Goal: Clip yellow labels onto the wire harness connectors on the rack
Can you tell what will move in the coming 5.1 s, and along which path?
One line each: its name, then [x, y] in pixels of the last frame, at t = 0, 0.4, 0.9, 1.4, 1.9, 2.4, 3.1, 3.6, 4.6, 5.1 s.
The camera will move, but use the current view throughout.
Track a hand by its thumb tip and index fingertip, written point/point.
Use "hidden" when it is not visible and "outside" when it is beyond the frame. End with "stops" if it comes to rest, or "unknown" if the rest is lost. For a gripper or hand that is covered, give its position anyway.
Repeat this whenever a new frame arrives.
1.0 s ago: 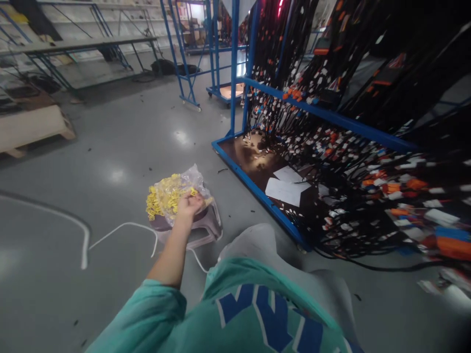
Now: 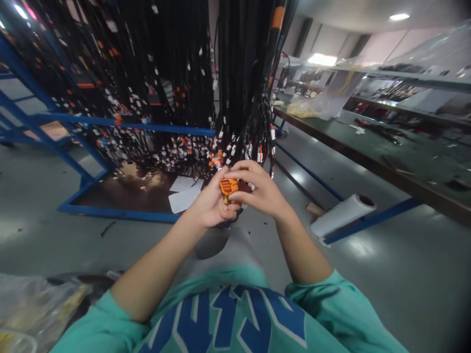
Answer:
black wire harness with coloured connectors: [233, 176] [238, 170] [243, 171] [245, 171] [262, 173] [282, 173] [276, 178] [271, 179] [271, 175] [250, 177]
yellow plastic clip: [226, 199] [242, 187] [248, 189] [249, 188] [278, 190] [291, 188] [283, 185] [275, 192] [273, 185] hidden
yellow plastic clip: [225, 201] [237, 190] [242, 192] [243, 192] [253, 194] [271, 197] [270, 199] [262, 200] [266, 195] [289, 189]
left hand: [226, 170]/[241, 187] [232, 168]/[246, 175] [235, 170]/[251, 173] [237, 170]/[251, 172] [261, 168]/[272, 180] [284, 169]/[285, 182] [284, 175]/[282, 187] [273, 179]/[278, 189] [268, 173]/[278, 181] [242, 195]/[246, 194]
right hand: [228, 192]/[224, 177] [252, 188]/[249, 183] [253, 193]/[252, 185] [256, 189]/[251, 188] [278, 196]/[281, 185] [291, 191]/[293, 187] [285, 188]/[282, 186] [275, 194]/[274, 186] [263, 197]/[263, 202] [291, 188]/[286, 190]

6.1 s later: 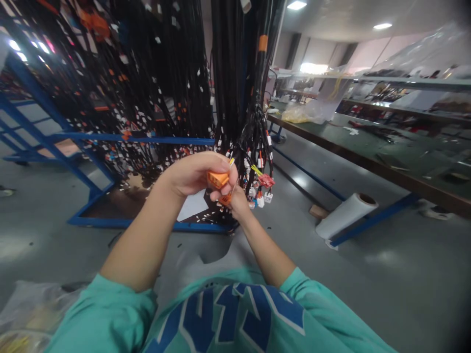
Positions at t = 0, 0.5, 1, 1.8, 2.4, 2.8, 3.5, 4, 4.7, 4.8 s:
black wire harness with coloured connectors: [232, 178] [231, 180] [236, 184] [244, 186] [252, 181] [254, 181] stops
yellow plastic clip: hidden hidden hidden [277, 189] [280, 193] [276, 194] [274, 194] [268, 190] [266, 195] [267, 194]
left hand: [232, 172]/[232, 186] [222, 185]/[219, 188] [238, 186]/[238, 189] [249, 193]/[252, 192] [255, 174]/[253, 184] [258, 172]/[253, 185] [260, 178]/[258, 183] [257, 184]/[258, 182] [260, 190]/[259, 187] [260, 191]/[258, 187]
right hand: [222, 181]/[220, 182] [237, 184]/[236, 181] [237, 191]/[234, 189] [258, 187]/[254, 185] [277, 198]/[277, 188] [275, 199]/[272, 188] [274, 200]/[270, 187] [268, 193]/[268, 188] [264, 193]/[266, 192] [266, 192]/[268, 193]

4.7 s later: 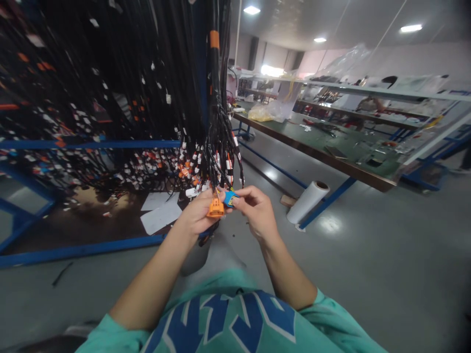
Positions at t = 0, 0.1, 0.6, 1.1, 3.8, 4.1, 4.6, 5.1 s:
black wire harness with coloured connectors: [223, 189] [224, 189] [221, 191] [204, 186] [191, 202] [195, 198] [199, 196] [199, 188]
yellow plastic clip: [233, 200] [234, 199] [214, 200] [190, 201] hidden hidden hidden hidden
left hand: [229, 196]/[226, 193] [229, 196]/[226, 193] [227, 196]/[224, 195] [202, 185]/[201, 192] [184, 199]/[183, 198] [183, 200]/[186, 199] [191, 196]/[194, 197] [184, 190]/[183, 197]
right hand: [231, 199]/[234, 197] [233, 198]/[236, 198] [229, 204]/[233, 201] [233, 173]/[232, 162] [195, 179]/[190, 177] [214, 179]/[212, 180] [206, 190]/[212, 171] [211, 186]/[210, 178]

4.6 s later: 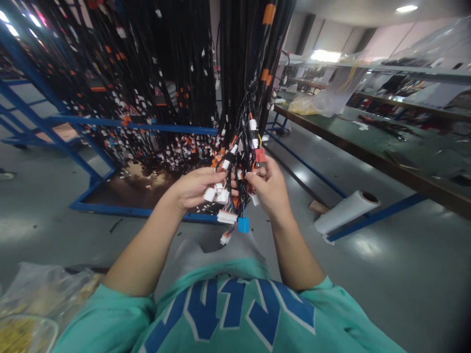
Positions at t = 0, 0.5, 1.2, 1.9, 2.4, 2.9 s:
black wire harness with coloured connectors: [237, 178] [238, 170] [242, 169] [239, 175] [231, 180] [223, 172]
left hand: [230, 177]/[233, 178] [225, 170]/[222, 176] [208, 182]/[219, 166] [219, 201]/[218, 185] [230, 195]/[239, 189] [213, 186]/[205, 187]
right hand: [245, 174]/[252, 156] [250, 170]/[249, 163] [266, 188]/[261, 168] [248, 209]/[249, 163] [225, 201]/[224, 172] unknown

